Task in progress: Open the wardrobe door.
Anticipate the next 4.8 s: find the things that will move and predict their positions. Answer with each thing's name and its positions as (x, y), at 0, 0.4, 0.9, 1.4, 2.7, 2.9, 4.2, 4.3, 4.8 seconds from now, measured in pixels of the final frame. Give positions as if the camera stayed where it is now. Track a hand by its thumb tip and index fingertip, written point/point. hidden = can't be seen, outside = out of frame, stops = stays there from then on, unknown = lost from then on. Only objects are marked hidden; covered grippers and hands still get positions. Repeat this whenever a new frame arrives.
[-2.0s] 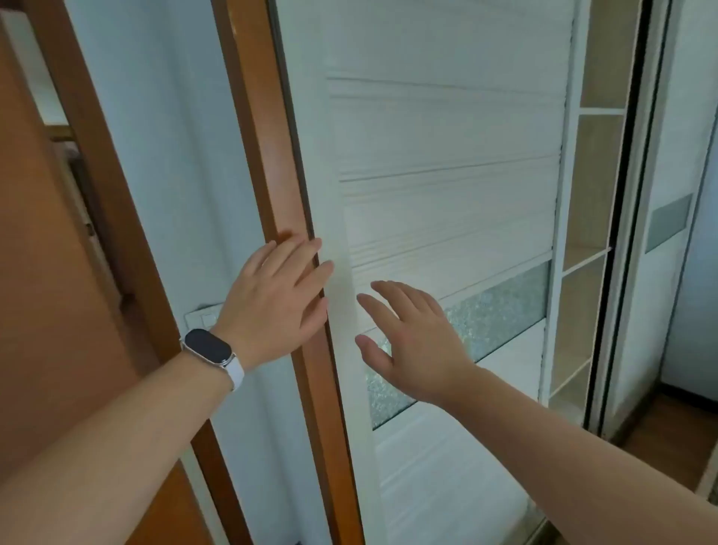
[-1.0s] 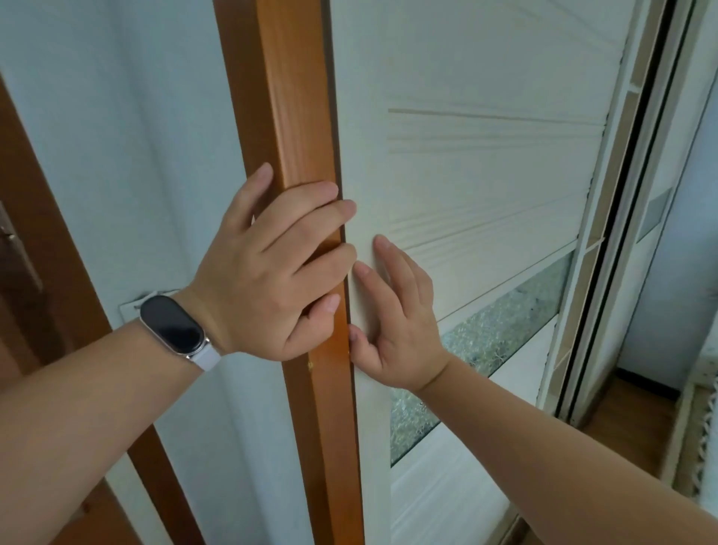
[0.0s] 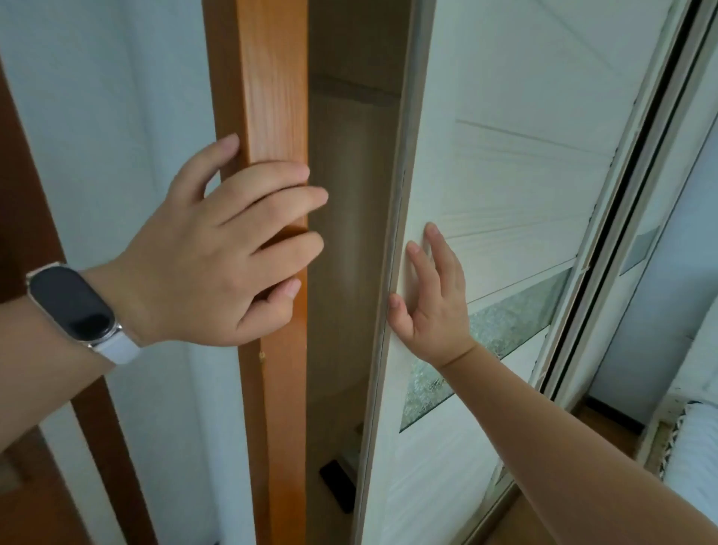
white sliding wardrobe door: (510, 242) (537, 234) (532, 227) (537, 221) (584, 214) (583, 215) (613, 220) (613, 224) (591, 244)
left hand: (297, 259)/(300, 224) (394, 287)/(388, 247) (440, 243)/(423, 183) (464, 231)/(455, 178) (560, 231)/(558, 192) (564, 235)/(562, 197) (561, 243)/(566, 216) (548, 252)/(550, 237) (463, 312)/(454, 300)
right hand: (395, 283)/(411, 238) (416, 279)/(440, 235) (407, 308)/(441, 256) (442, 294)/(465, 251) (537, 260)/(554, 235) (544, 258)/(562, 233) (564, 255)/(575, 236) (568, 258)/(573, 242) (495, 311)/(491, 299)

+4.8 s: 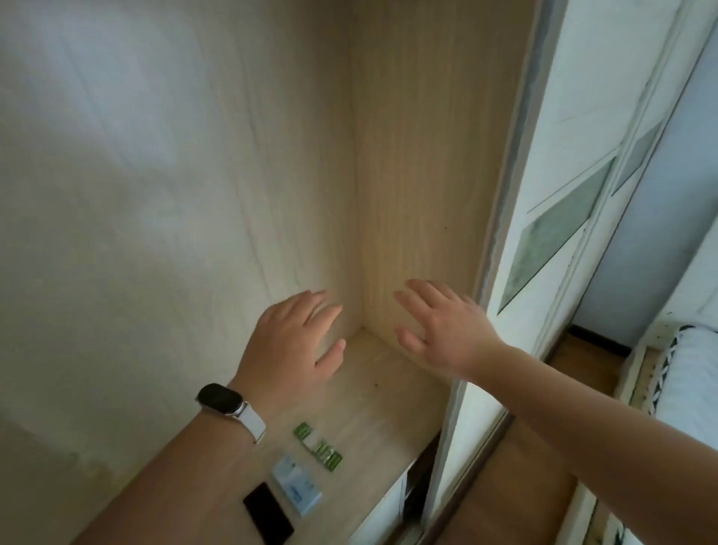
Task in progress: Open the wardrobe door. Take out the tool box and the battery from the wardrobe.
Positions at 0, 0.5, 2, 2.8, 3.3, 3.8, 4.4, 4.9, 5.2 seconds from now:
black tool box case: (268, 514) (268, 514) (268, 514) (269, 500) (268, 508) (266, 509) (260, 532) (261, 541) (261, 541)
light blue cardboard box: (296, 484) (296, 484) (296, 484) (296, 484) (296, 484) (296, 484) (302, 479) (309, 478) (317, 472)
green battery pack: (317, 446) (317, 446) (317, 446) (310, 442) (312, 443) (296, 456) (285, 471) (289, 472) (296, 466)
left hand: (338, 339)/(333, 312) (254, 442)/(246, 408) (278, 521)/(256, 518) (283, 511)/(260, 513) (279, 514)/(258, 516) (279, 513)/(258, 515) (272, 536)/(250, 538) outside/(251, 544) outside/(250, 544)
right hand: (398, 326)/(400, 296) (308, 409)/(314, 382) (328, 470)/(333, 450) (322, 469)/(336, 450) (326, 468)/(337, 458) (314, 482)/(322, 463) (292, 506)/(317, 466) (306, 502)/(325, 471) (311, 502)/(329, 465)

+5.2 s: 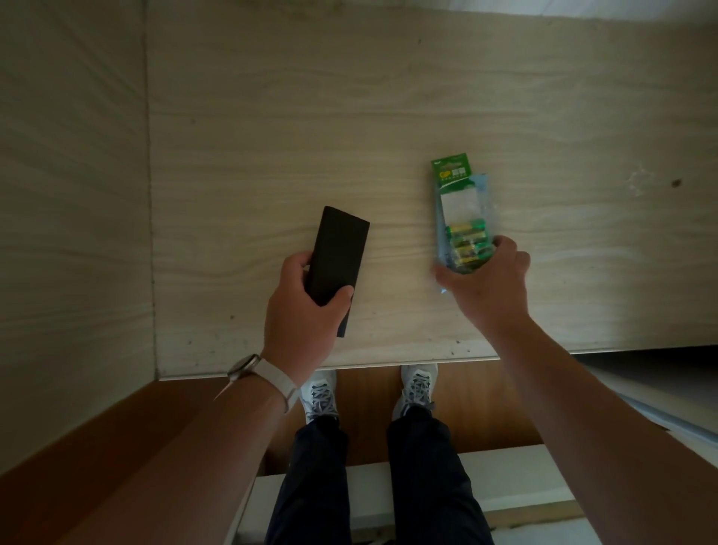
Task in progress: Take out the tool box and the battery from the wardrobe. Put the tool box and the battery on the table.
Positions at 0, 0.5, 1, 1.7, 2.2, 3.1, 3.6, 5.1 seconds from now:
black tool box case: (335, 267) (356, 264) (365, 260) (421, 247) hidden hidden hidden hidden
light blue cardboard box: (462, 231) (464, 236) (492, 229) outside hidden hidden hidden hidden
green battery pack: (462, 212) (462, 218) (483, 207) outside hidden hidden hidden hidden
left hand: (347, 285)/(318, 258) (365, 281)/(339, 253) (378, 278)/(355, 262) (452, 285)/(403, 247) unknown
right hand: (431, 269)/(488, 240) (438, 277)/(466, 253) (453, 272)/(479, 255) outside unknown

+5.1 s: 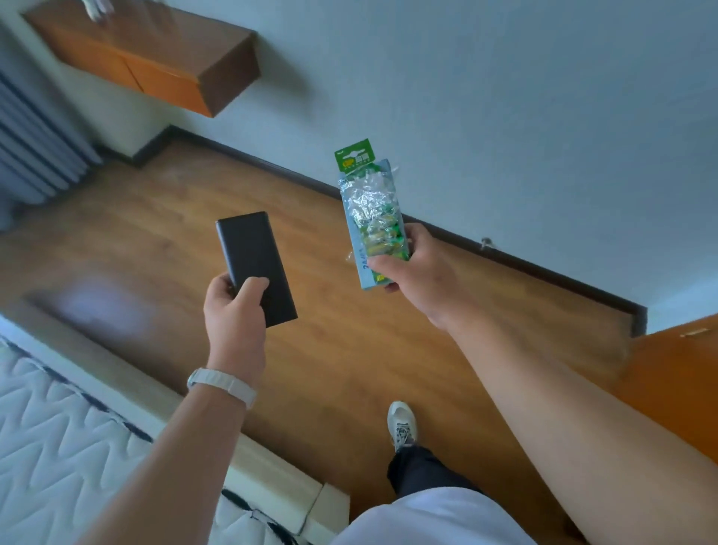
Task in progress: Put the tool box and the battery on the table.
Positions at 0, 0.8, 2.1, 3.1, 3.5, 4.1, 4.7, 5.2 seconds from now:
black tool box case: (257, 270) (221, 147) outside outside outside outside outside outside
light blue cardboard box: (374, 224) (311, 118) outside outside outside outside outside outside
green battery pack: (371, 206) (310, 55) outside outside outside outside outside outside
left hand: (258, 279)/(250, 273) (225, 150)/(214, 150) outside outside outside outside outside outside
right hand: (368, 257)/(382, 234) (313, 148)/(322, 130) outside/(12, 33) outside outside outside outside outside

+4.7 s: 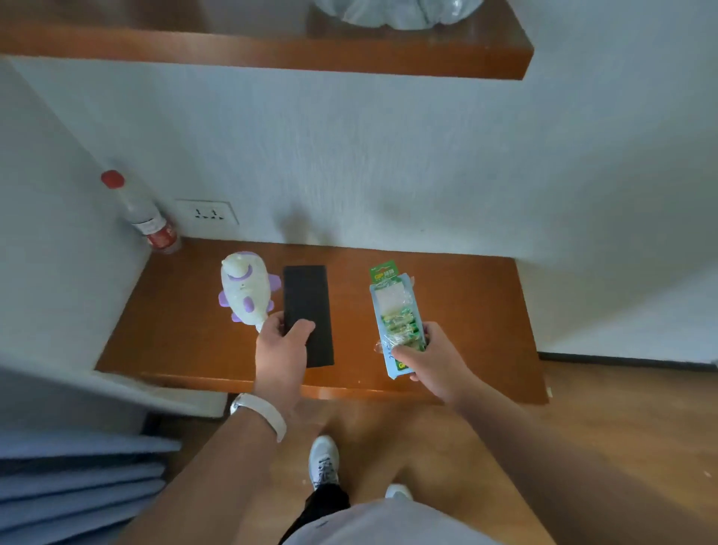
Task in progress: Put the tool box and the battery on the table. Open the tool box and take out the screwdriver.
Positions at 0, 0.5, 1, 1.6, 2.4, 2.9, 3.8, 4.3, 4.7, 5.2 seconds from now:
black tool box case: (307, 315) (316, 302) (337, 312) (340, 310) (337, 316) (340, 317) (368, 265) (363, 251) (336, 258) (316, 263)
light blue cardboard box: (398, 326) (393, 314) (396, 323) (398, 318) (399, 340) stops
green battery pack: (396, 312) (391, 300) (394, 310) (397, 304) (408, 307) (447, 315) (446, 305) stops
left hand: (304, 316)/(299, 314) (315, 302)/(309, 299) (336, 313)/(332, 309) (340, 312)/(332, 308) (342, 321)/(328, 315) (342, 321)/(330, 313) (362, 260)/(361, 261) (346, 231)/(357, 247) (319, 241)/(328, 250) (303, 246)/(307, 246)
right hand: (392, 351)/(405, 332) (377, 326)/(395, 317) (383, 333)/(400, 327) (393, 329)/(404, 328) (412, 328)/(420, 332) (453, 336)/(462, 342) (425, 284)/(424, 292) (371, 233)/(360, 256) (339, 242)/(333, 255) (317, 243)/(315, 259)

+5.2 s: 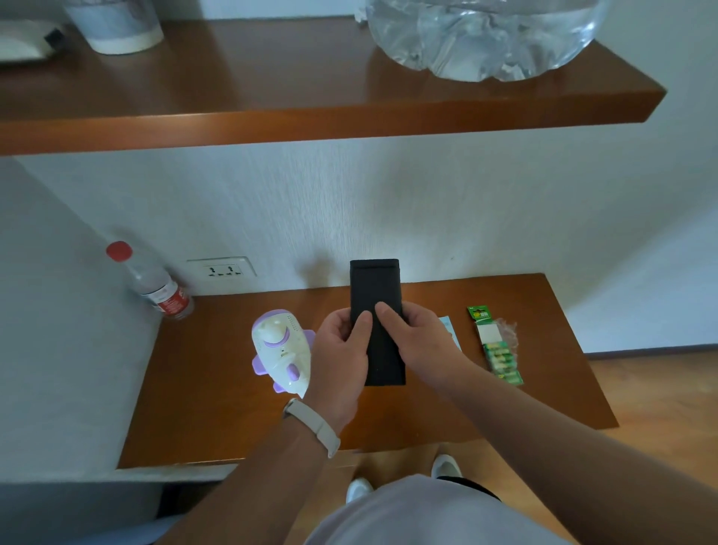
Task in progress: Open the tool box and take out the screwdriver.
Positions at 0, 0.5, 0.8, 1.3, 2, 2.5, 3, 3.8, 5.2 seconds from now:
black tool box case: (377, 324) (378, 319) (378, 331) (374, 336) (412, 339) (453, 311) (477, 320) (530, 336) (546, 338)
black screwdriver bit tray: (375, 264) (370, 254) (368, 263) (358, 264) (374, 270) (405, 256) (420, 269) (454, 278) (459, 332)
left hand: (361, 307)/(362, 305) (359, 282)/(372, 300) (358, 296)/(367, 298) (346, 273)/(359, 285) (371, 285)/(371, 276) (412, 270)/(414, 264) (426, 280)/(426, 276) (467, 291)/(457, 281) (463, 339)/(449, 325)
right hand: (377, 302)/(372, 317) (379, 288)/(369, 304) (373, 297)/(364, 298) (377, 304)/(376, 318) (405, 302)/(406, 315) (462, 316)/(469, 332) (494, 320)/(495, 330) (529, 327)/(522, 333) (535, 352)/(549, 356)

